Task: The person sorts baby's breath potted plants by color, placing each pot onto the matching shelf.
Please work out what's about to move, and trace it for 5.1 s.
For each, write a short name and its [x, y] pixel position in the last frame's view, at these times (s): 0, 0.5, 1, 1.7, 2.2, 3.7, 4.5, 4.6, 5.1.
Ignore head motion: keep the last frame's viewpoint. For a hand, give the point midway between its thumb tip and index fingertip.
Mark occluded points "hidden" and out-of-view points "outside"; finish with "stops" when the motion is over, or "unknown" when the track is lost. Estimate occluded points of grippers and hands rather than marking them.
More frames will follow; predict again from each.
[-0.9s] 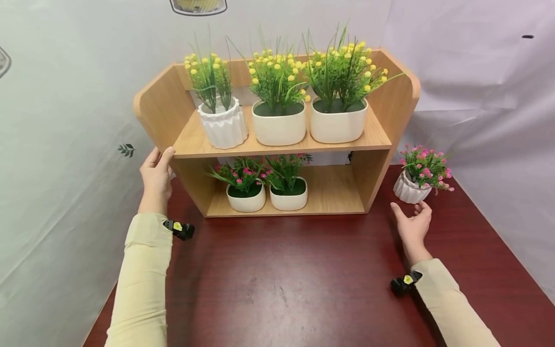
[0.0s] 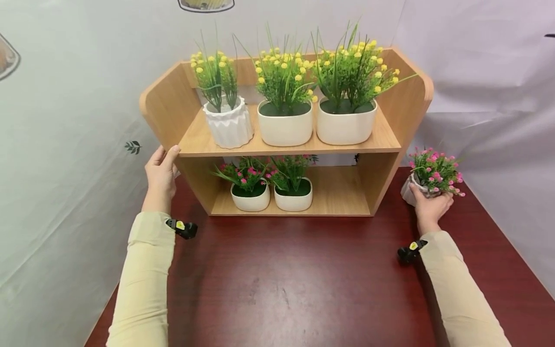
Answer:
pink baby's breath in white ribbed pot: [427, 181] [428, 181] [429, 180] [425, 189] [423, 195] [426, 209] [418, 217] [416, 218] [402, 218]
right hand: [430, 183] [433, 180] [432, 178] [427, 186] [424, 192] [427, 203] [418, 216] [415, 218] [400, 217]

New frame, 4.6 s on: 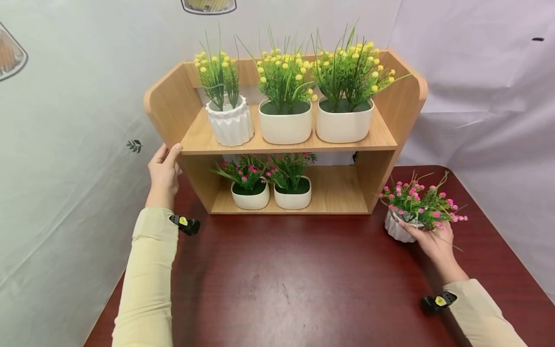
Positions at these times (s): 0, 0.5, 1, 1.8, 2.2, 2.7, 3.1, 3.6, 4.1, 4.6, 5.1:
pink baby's breath in white ribbed pot: [412, 214] [398, 214] [385, 215] [357, 208] [347, 203] [339, 200] [337, 195] [338, 194] [336, 190] [334, 186] hidden
right hand: [411, 214] [397, 214] [383, 218] [356, 207] [345, 203] [335, 202] [335, 196] [340, 205] [340, 202] [338, 196] unknown

